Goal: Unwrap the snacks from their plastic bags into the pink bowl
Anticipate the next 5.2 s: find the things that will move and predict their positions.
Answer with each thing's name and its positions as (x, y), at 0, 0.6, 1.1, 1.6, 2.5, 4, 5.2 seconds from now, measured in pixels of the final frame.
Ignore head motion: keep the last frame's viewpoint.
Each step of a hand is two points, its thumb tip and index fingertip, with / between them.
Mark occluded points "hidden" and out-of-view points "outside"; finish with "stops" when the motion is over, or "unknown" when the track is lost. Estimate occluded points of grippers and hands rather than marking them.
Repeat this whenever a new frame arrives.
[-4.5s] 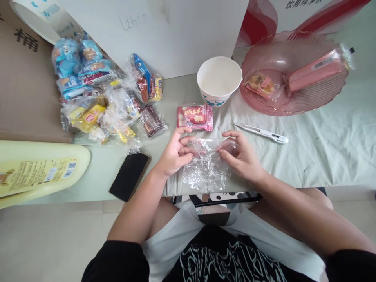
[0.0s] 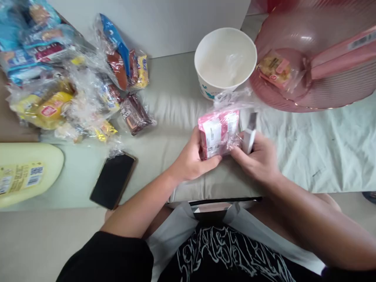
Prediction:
pink snack packet: (219, 132) (212, 145) (184, 119) (195, 122) (161, 107) (202, 135) (222, 153)
white utility knife: (250, 135) (244, 149) (250, 146) (230, 153) (225, 148) (271, 134) (271, 134)
large clear plastic wrapper: (230, 103) (229, 160) (206, 131) (203, 133) (180, 117) (173, 131) (220, 168)
left hand: (225, 165)/(217, 127) (225, 167)/(218, 127) (205, 141)/(188, 128) (205, 146)/(201, 131) (174, 123)/(154, 106) (163, 121)/(165, 122) (212, 179)/(213, 181)
right hand: (228, 143)/(239, 147) (236, 154)/(219, 143) (245, 149)/(228, 156) (221, 150)/(212, 148) (221, 149)/(215, 158) (248, 137)/(239, 139) (231, 174)/(216, 157)

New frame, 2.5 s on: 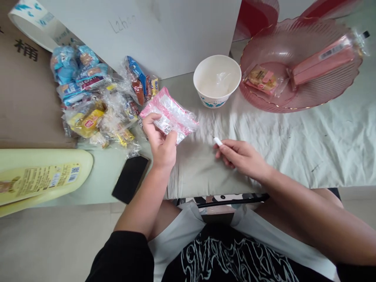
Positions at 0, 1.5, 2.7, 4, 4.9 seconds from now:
pink snack packet: (169, 116) (204, 137) (219, 150) (230, 143) (237, 142)
white utility knife: (220, 144) (254, 130) stops
large clear plastic wrapper: (183, 122) (178, 134) (215, 159) (218, 170) (219, 174)
left hand: (179, 127)/(163, 116) (170, 126)/(172, 127) (209, 168)/(211, 170) (223, 183)/(222, 168) (230, 173)/(227, 145)
right hand: (218, 146)/(215, 156) (242, 136)/(234, 138) (226, 166)/(211, 149) (228, 155)/(229, 163) (230, 173)/(230, 176)

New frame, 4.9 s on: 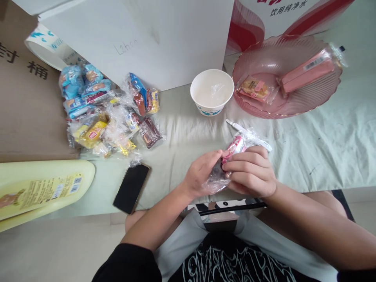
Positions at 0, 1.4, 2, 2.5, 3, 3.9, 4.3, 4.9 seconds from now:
pink snack packet: (233, 149) (219, 152) (212, 157) (208, 156) (214, 151) (214, 147) (210, 156) (211, 155)
large clear plastic wrapper: (218, 180) (197, 158) (194, 149) (181, 151) (187, 146) (183, 147) (200, 145) (206, 137)
left hand: (229, 179)/(224, 152) (204, 160)/(208, 149) (196, 146)/(196, 148) (161, 135)/(164, 140) (174, 146)/(176, 148) (154, 132)/(160, 141) (146, 129)/(155, 137) (202, 160)/(196, 145)
right hand: (228, 179)/(229, 181) (219, 156)/(219, 140) (218, 156)/(213, 146) (215, 155)/(212, 147) (231, 149)/(227, 140) (253, 133)/(259, 140) (258, 132)/(265, 132) unknown

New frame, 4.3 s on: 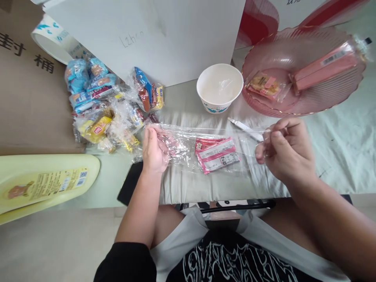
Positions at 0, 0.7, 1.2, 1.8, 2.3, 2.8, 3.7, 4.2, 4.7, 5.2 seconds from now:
pink snack packet: (216, 154) (216, 153) (214, 159) (215, 162) (245, 165) (269, 141) (329, 78) stops
large clear plastic wrapper: (206, 143) (212, 135) (217, 129) (238, 129) (200, 128) (224, 147) (233, 156) (214, 154) (217, 148) (220, 144)
left hand: (151, 125)/(160, 133) (207, 158)/(201, 142) (181, 142)/(182, 145) (189, 140)/(186, 148) (165, 135)/(163, 138) (172, 135)/(167, 144) (192, 173)/(193, 140) (167, 125)/(171, 138) (184, 138)/(178, 141) (167, 127)/(187, 143)

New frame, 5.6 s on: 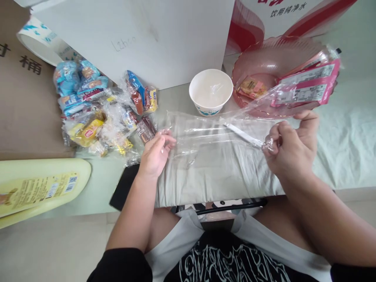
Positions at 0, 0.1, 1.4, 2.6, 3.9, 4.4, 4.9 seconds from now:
large clear plastic wrapper: (214, 139) (215, 139) (215, 145) (217, 151) (214, 159) (208, 186) (215, 154)
left hand: (166, 136)/(172, 144) (162, 135)/(171, 144) (170, 137)/(171, 139) (150, 136)/(161, 156) (180, 146)/(181, 135) (192, 164)/(200, 158) (214, 166)/(215, 147)
right hand: (272, 121)/(291, 120) (274, 121)/(291, 123) (267, 138)/(268, 124) (276, 137)/(268, 137) (283, 129)/(290, 132) (218, 180)/(216, 180) (225, 147)/(229, 152)

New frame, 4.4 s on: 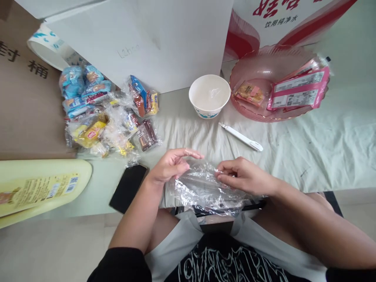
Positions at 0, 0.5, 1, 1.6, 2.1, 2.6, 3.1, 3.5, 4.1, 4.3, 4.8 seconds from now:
large clear plastic wrapper: (207, 186) (213, 155) (212, 148) (209, 157) (211, 163) (206, 174) (204, 159) (209, 160) (225, 183) (223, 187) (210, 152)
left hand: (191, 165)/(198, 159) (212, 166)/(213, 149) (192, 152)/(178, 141) (196, 153)/(199, 153) (196, 160)/(197, 162) (193, 154)/(191, 154) (199, 153)/(197, 149) (205, 156)/(199, 158) (202, 165)/(198, 136) (211, 188)/(217, 167) (193, 148)/(192, 149)
right hand: (216, 181)/(214, 181) (223, 149)/(226, 154) (226, 158)/(223, 149) (224, 154)/(220, 155) (225, 164)/(224, 168) (217, 169)/(217, 164) (217, 164)/(219, 165) (218, 168)/(221, 166) (231, 178)/(232, 178) (229, 189)/(230, 190) (229, 171)/(210, 148)

